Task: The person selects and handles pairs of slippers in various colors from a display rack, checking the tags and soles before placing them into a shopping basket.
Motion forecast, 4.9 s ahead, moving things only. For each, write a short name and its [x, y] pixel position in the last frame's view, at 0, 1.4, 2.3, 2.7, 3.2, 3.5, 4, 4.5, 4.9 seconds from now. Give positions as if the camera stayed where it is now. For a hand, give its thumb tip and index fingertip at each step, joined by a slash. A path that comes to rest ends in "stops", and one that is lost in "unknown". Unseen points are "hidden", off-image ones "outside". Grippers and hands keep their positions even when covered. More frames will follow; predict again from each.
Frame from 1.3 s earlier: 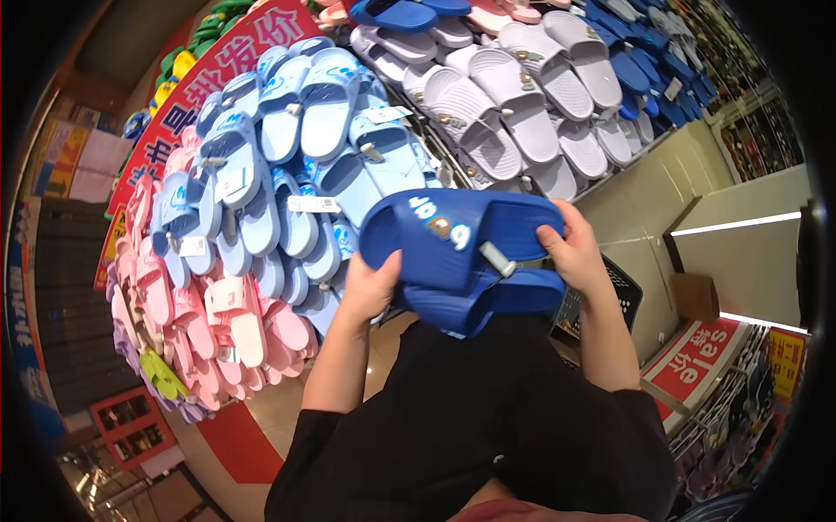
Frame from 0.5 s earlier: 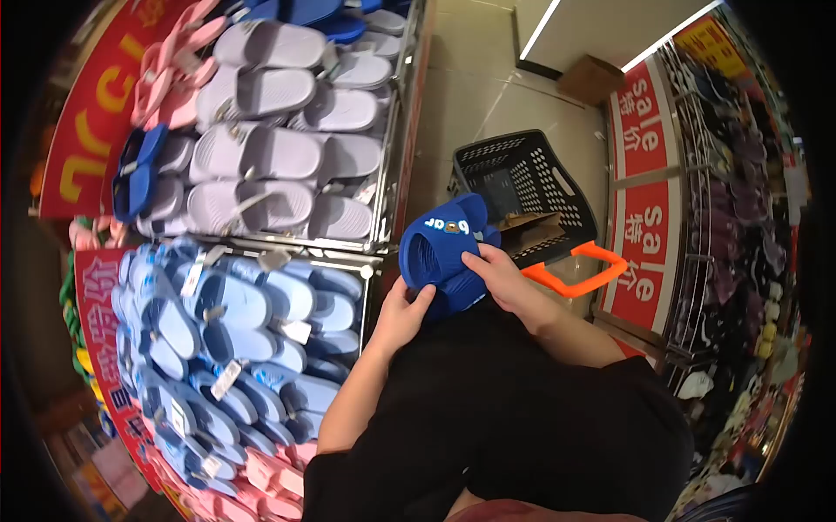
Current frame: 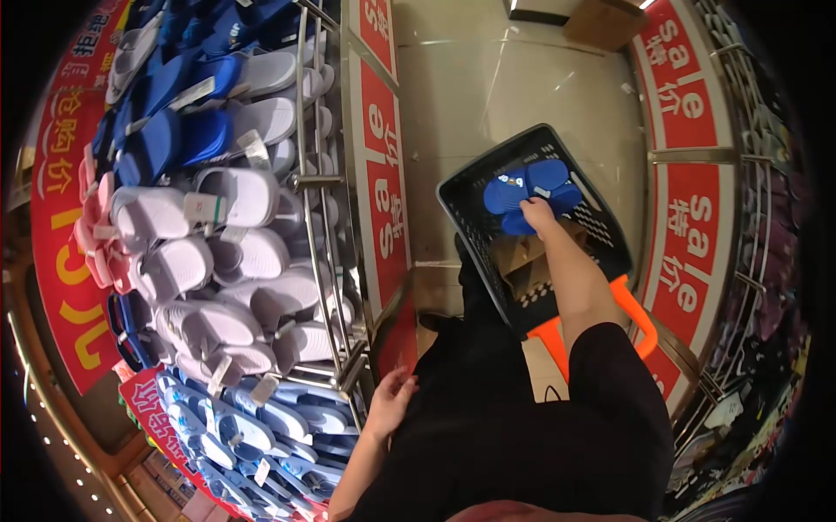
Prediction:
blue slippers with bear lettering: [532, 196] [448, 141] stops
black shopping basket with orange handle: [538, 232] [538, 232] [493, 261] [470, 210] [458, 141] [437, 143] [419, 159] [314, 131] [314, 131]
left hand: [412, 380]/[408, 368] [401, 382]/[395, 368] [338, 404]/[343, 387] [344, 378]/[348, 360] [309, 341]/[315, 318] [117, 326]/[120, 307] [107, 280]/[118, 264] [133, 358]/[134, 334] [132, 345]/[128, 326]
right hand: [523, 202]/[525, 203] [505, 276]/[505, 266] [556, 377]/[559, 350] [513, 289]/[520, 270] [525, 212]/[528, 192] [558, 220]/[555, 197] [599, 240]/[593, 224] [495, 163]/[514, 156] [386, 186]/[396, 172]

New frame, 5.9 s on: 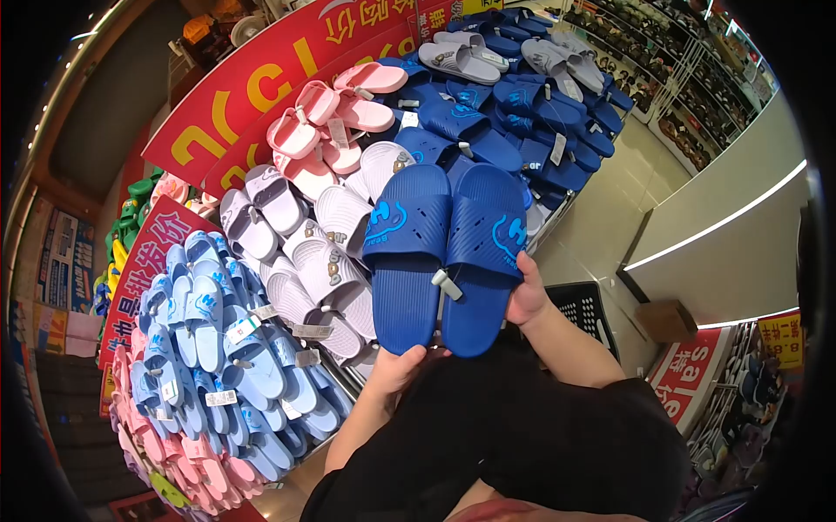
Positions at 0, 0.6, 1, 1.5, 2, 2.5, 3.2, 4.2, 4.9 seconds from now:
dark blue slippers with cyan logo: [445, 258] [410, 290] [366, 286] [340, 284] [375, 283] [369, 285] [361, 289] [503, 269] [552, 335]
left hand: [421, 348]/[434, 318] [323, 332]/[356, 274] [316, 332]/[350, 276] [292, 332]/[321, 276] [315, 325]/[343, 274] unknown
right hand: [527, 253]/[477, 238] [476, 235]/[436, 238] [434, 212]/[393, 227] [446, 352]/[408, 339] [416, 358]/[397, 340] [471, 307]/[444, 323] [463, 298]/[447, 301] [570, 290]/[543, 280] [554, 329]/[558, 332]

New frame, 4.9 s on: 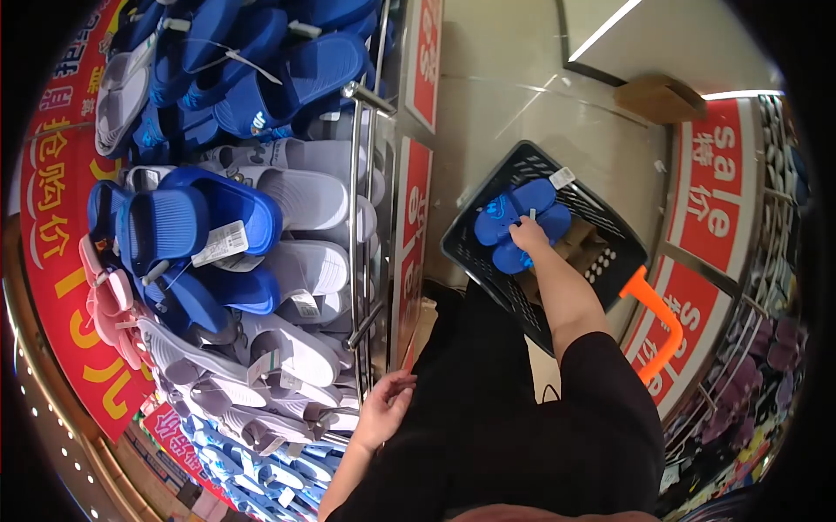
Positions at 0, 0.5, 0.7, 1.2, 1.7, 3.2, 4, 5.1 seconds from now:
dark blue slippers with cyan logo: [520, 224] [504, 213] stops
dark blue slippers with cyan logo: [167, 254] [167, 254] [167, 254] [167, 254] [147, 259] [297, 417] [297, 434] [272, 416]
left hand: [409, 394]/[408, 375] [420, 386]/[416, 368] [413, 394]/[409, 376] [359, 435]/[355, 415] [332, 458]/[328, 444] [271, 460]/[262, 428] [270, 476]/[268, 449] [260, 468]/[252, 455]
right hand: [515, 227]/[524, 220] [502, 219]/[507, 209] [508, 232]/[510, 228] [425, 302]/[418, 293] [133, 312]/[144, 291] [314, 499]/[275, 467] [299, 488]/[270, 442] [227, 497]/[250, 507]

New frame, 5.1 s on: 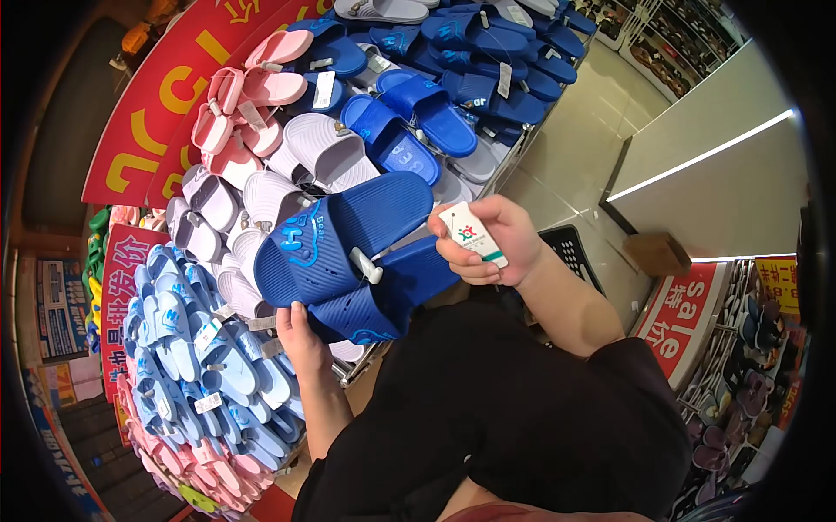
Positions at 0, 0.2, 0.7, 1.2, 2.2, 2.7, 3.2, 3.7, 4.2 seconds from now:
dark blue slippers with cyan logo: [355, 261] [352, 257] [342, 254] [346, 256] [524, 237] [561, 268] [547, 255] [518, 260] [518, 260]
left hand: [297, 302]/[299, 285] [295, 303]/[298, 289] [282, 302]/[289, 292] [291, 303]/[292, 285] [451, 283]/[446, 256] [480, 304]/[475, 279] [468, 306]/[461, 288] [454, 304]/[452, 282] [290, 208]/[290, 191]
right hand: [471, 195]/[446, 231] [454, 225]/[436, 223] [445, 216]/[427, 218] [429, 235]/[422, 227] [519, 277]/[511, 266] [541, 274]/[545, 273] [529, 273]/[535, 271] [512, 305]/[515, 300] [548, 354]/[547, 346]

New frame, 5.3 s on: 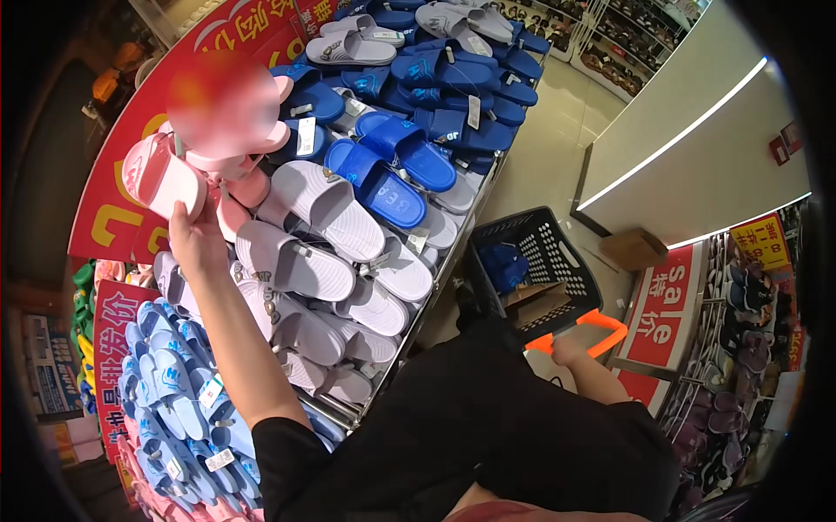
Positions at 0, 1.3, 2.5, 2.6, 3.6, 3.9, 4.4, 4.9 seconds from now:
pink slippers with red logo: [183, 157] [329, 295] [287, 357] [292, 356] [271, 424] [271, 429] [270, 420] [272, 400]
left hand: [182, 203]/[188, 187] [292, 357]/[318, 313] [298, 366]/[289, 359] [299, 363]/[290, 356] [274, 412]/[275, 387] [273, 420]/[271, 392] [269, 417]/[267, 386] [270, 411]/[269, 376]
right hand: [560, 355]/[559, 351] [391, 276]/[356, 252] [357, 333]/[314, 294] [358, 347]/[314, 303] [386, 393]/[379, 381] [335, 357]/[297, 333] [328, 353]/[296, 336] [339, 318]/[326, 335]

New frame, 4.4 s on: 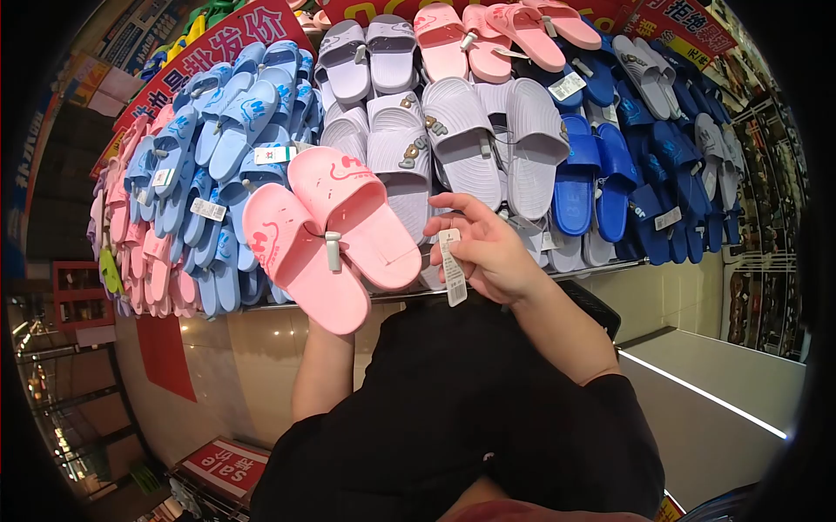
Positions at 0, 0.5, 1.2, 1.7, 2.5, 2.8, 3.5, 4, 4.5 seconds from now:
pink slippers with red logo: [330, 235] [361, 221] [567, 244] [657, 330] [593, 337] [591, 325] [576, 329] stops
pink slippers with red logo: [543, 29] [543, 29] [543, 29] [543, 29] [543, 29] [543, 29] [543, 29] [543, 28] [556, 12]
left hand: [318, 228]/[346, 203] [326, 225]/[357, 198] [423, 221]/[467, 200] [560, 277]/[567, 270] [546, 319]/[544, 296] [544, 320]/[544, 294] [533, 248]/[536, 228] [532, 50]/[523, 56] [561, 27]/[558, 26]
right hand: [454, 245]/[436, 200] [484, 230]/[452, 227] [548, 317]/[533, 264] [630, 357]/[624, 320] [580, 336]/[577, 338] [579, 335]/[580, 338] [549, 325]/[546, 325] [562, 315]/[560, 308] [565, 333]/[563, 325]

